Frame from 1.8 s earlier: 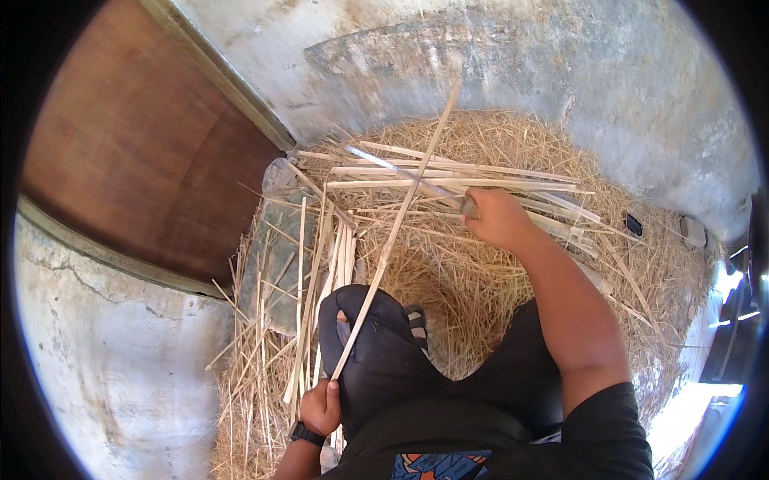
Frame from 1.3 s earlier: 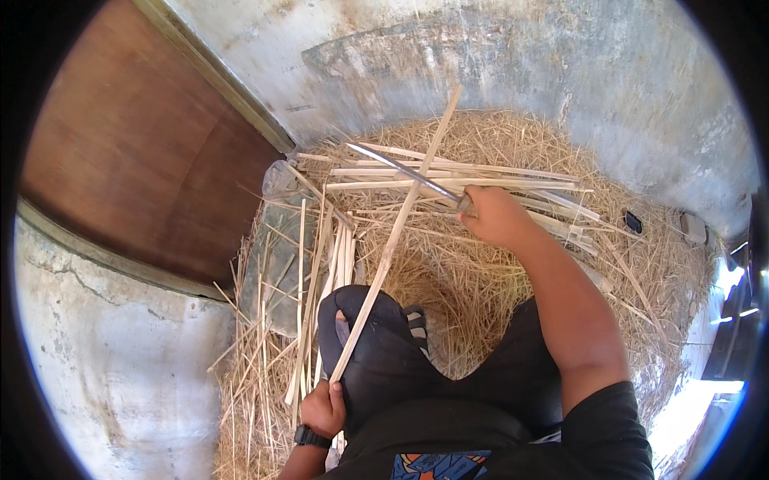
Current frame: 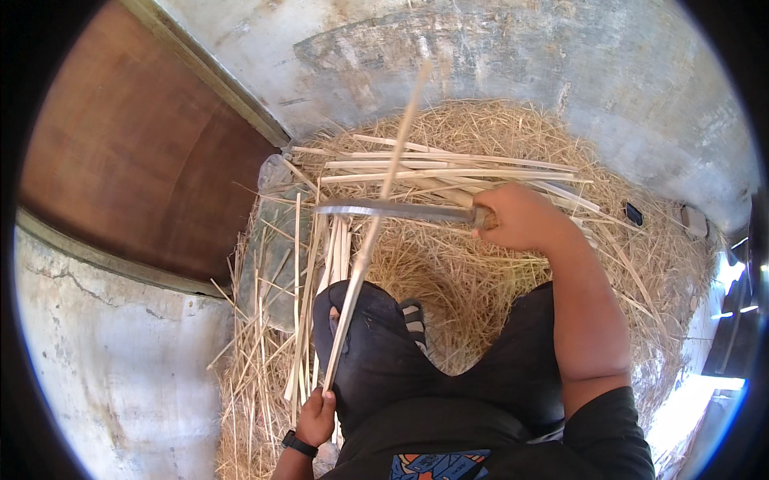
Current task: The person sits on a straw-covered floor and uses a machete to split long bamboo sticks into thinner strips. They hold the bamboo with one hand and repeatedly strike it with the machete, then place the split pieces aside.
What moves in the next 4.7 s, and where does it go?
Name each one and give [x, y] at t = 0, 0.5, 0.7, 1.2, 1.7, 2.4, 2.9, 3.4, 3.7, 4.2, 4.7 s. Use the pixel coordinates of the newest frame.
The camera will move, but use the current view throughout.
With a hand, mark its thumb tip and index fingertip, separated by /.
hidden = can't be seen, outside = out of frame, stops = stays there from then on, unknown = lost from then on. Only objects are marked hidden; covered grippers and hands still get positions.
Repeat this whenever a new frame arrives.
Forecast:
machete with wooden handle: [406, 211] [407, 193] [386, 257] [372, 279] [372, 285] [433, 153] [409, 181] [431, 158] [383, 271] [378, 271] [388, 239]
long bamboo strip: [375, 228] [384, 234] [393, 236] [390, 233] [397, 242] [406, 235] [407, 237] [406, 228] [401, 226] [403, 238] [414, 231]
right hand: [479, 237]/[483, 221] [476, 227]/[479, 215] [456, 260]/[455, 248] [440, 272]/[439, 257] [441, 275]/[433, 261] [472, 214]/[472, 201] [469, 233]/[464, 219] [475, 215]/[476, 203] [450, 271]/[448, 252] [443, 276]/[441, 259] [449, 257]/[451, 242]

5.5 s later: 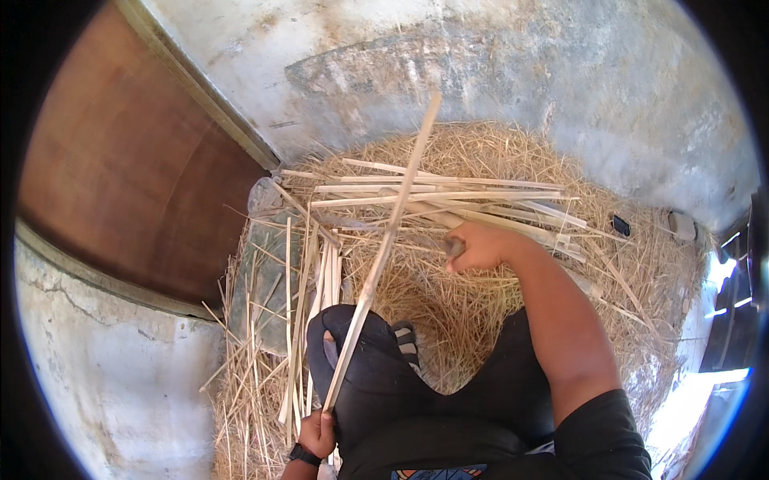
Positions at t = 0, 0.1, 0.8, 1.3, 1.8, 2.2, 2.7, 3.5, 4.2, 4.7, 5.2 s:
machete with wooden handle: [394, 233] [395, 221] [373, 268] [377, 274] [404, 201] [350, 305] [370, 297] [392, 236] [375, 281] [400, 240] [399, 213]
long bamboo strip: [382, 254] [385, 253] [399, 257] [402, 252] [398, 254] [403, 246] [408, 253] [397, 264] [389, 263] [407, 261] [410, 262]
right hand: [449, 274]/[449, 257] [451, 264]/[453, 249] [439, 280]/[436, 267] [447, 277]/[439, 267] [450, 249]/[460, 231] [414, 325]/[410, 296] [432, 306]/[442, 280] [436, 261]/[454, 247] [430, 291]/[443, 274] [458, 262]/[469, 252] [453, 254]/[469, 243]

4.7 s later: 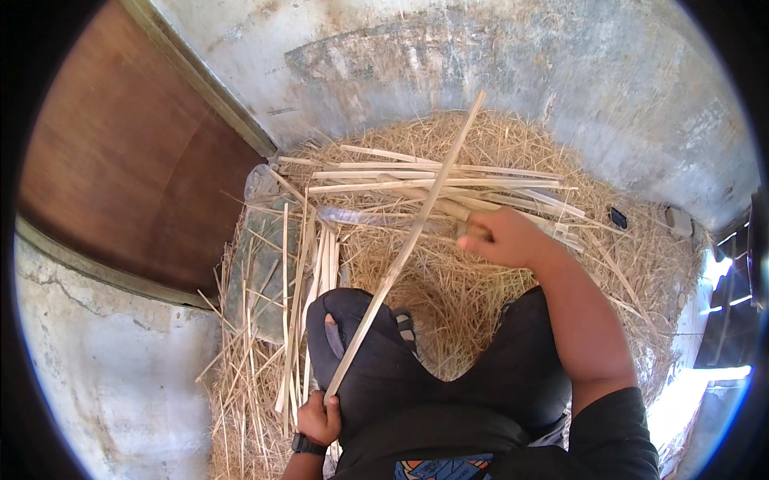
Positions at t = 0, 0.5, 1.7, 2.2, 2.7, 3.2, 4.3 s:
machete with wooden handle: [402, 223] [402, 197] [412, 182] [380, 223] [366, 276] [359, 298] [420, 170]
long bamboo strip: [407, 246] [410, 247] [398, 244] [386, 244] [390, 239] [387, 239] [382, 247]
left hand: [334, 396]/[327, 404] [331, 396]/[324, 402] [317, 393]/[322, 414] [317, 394]/[324, 415] [317, 394]/[324, 414] [313, 390]/[321, 410] [315, 384]/[323, 407]
right hand: [461, 245]/[472, 236] [456, 238]/[471, 228] [457, 220]/[475, 214] [433, 252]/[453, 239] [425, 284]/[439, 263] [417, 288]/[433, 267] [451, 221]/[464, 214]

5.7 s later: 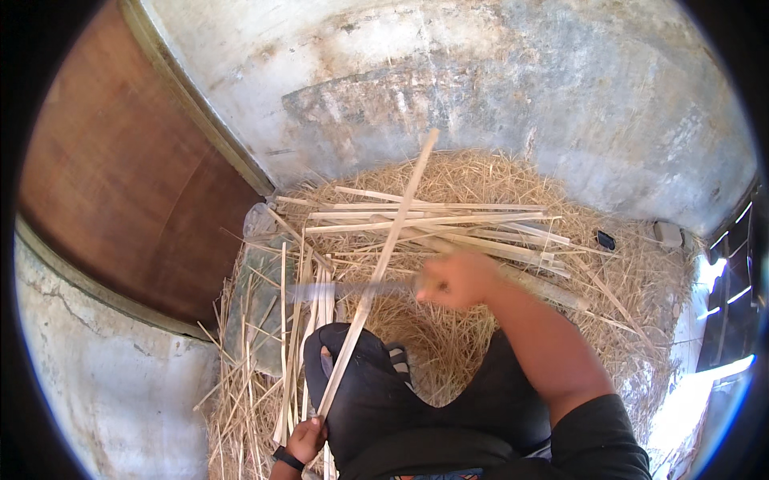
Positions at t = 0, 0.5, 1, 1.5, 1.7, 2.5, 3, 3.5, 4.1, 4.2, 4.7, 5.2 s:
machete with wooden handle: [363, 289] [359, 302] [365, 294] [375, 258] [407, 198] [362, 299] [362, 310] [404, 216] [402, 225] [363, 285] [366, 317] [380, 247]
long bamboo strip: [380, 271] [378, 272] [377, 274] [379, 269] [378, 268] [375, 268] [373, 267] [375, 277] [373, 284] [368, 282] [381, 277] [381, 272]
left hand: [314, 418]/[326, 437] [314, 419]/[324, 439] [315, 420]/[323, 440] [318, 420]/[324, 438] [316, 419]/[323, 437] [317, 423]/[326, 440] [319, 422]/[327, 438] [320, 418]/[327, 435] [319, 421]/[319, 432] [322, 424]/[319, 434] [330, 423]/[322, 434] [328, 421]/[323, 431]
right hand: [420, 292]/[436, 273] [413, 301]/[430, 280] [416, 292]/[435, 273] [429, 275]/[445, 263] [444, 241]/[462, 239] [417, 306]/[431, 285] [416, 311]/[433, 291] [439, 243]/[452, 248] [434, 256]/[445, 258] [409, 306]/[419, 291] [417, 312]/[436, 299] [428, 278]/[447, 269]

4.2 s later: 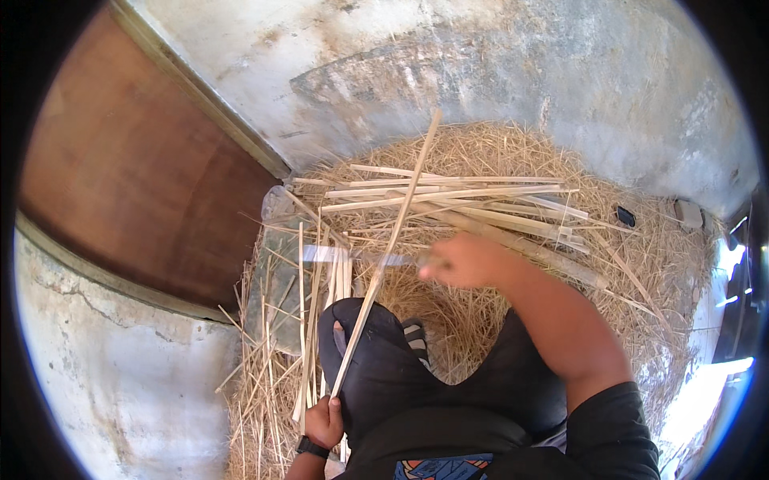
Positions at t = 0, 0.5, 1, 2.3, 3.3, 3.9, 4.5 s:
machete with wooden handle: [379, 258] [381, 290] [394, 219] [410, 168] [408, 195] [421, 194] [380, 254]
long bamboo strip: [386, 256] [398, 250] [399, 246] [379, 228] [400, 273] [405, 279] [410, 278]
left hand: [337, 399]/[335, 410] [345, 398]/[337, 409] [343, 396]/[339, 406] [353, 396]/[344, 405] [329, 418]/[333, 438] [322, 417]/[325, 434] [329, 419]/[328, 433]
right hand: [424, 278]/[436, 264] [432, 284]/[452, 272] [443, 249]/[464, 241] [453, 214]/[471, 209] [447, 229]/[465, 232] [459, 226]/[476, 229] [434, 273]/[457, 261]

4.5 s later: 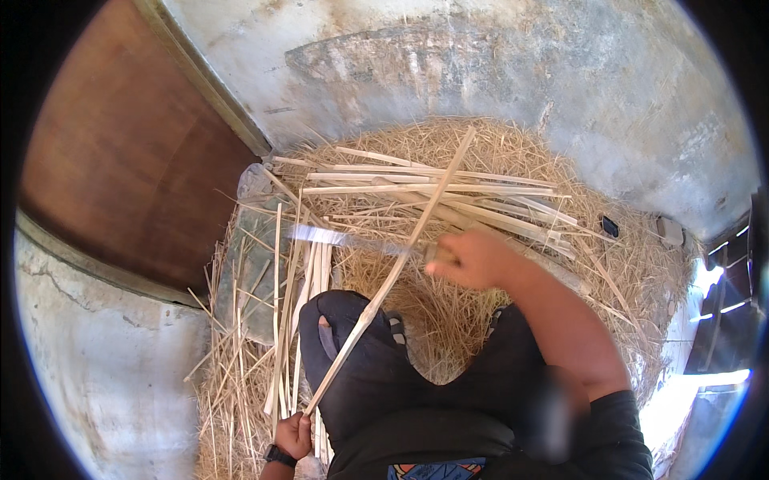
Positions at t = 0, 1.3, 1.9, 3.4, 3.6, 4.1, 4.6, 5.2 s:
machete with wooden handle: [373, 245] [363, 284] [382, 236] [386, 220] [434, 152] [558, 149] [630, 158] [604, 136]
long bamboo strip: [395, 271] [380, 255] [380, 254] [374, 250] [378, 254] [364, 244] [391, 122] [304, 291]
left hand: [308, 418]/[306, 432] [316, 415]/[315, 422] [318, 405]/[315, 413] [312, 417]/[310, 426] [306, 417]/[303, 430] [287, 406]/[288, 416] [282, 177]/[266, 160] [297, 328]/[286, 324]
right hand: [431, 269]/[452, 258] [424, 302]/[447, 284] [430, 276]/[447, 259] [445, 243]/[465, 230] [468, 204]/[486, 201] [553, 162]/[539, 188] [624, 166]/[601, 179] [605, 149]/[584, 167]

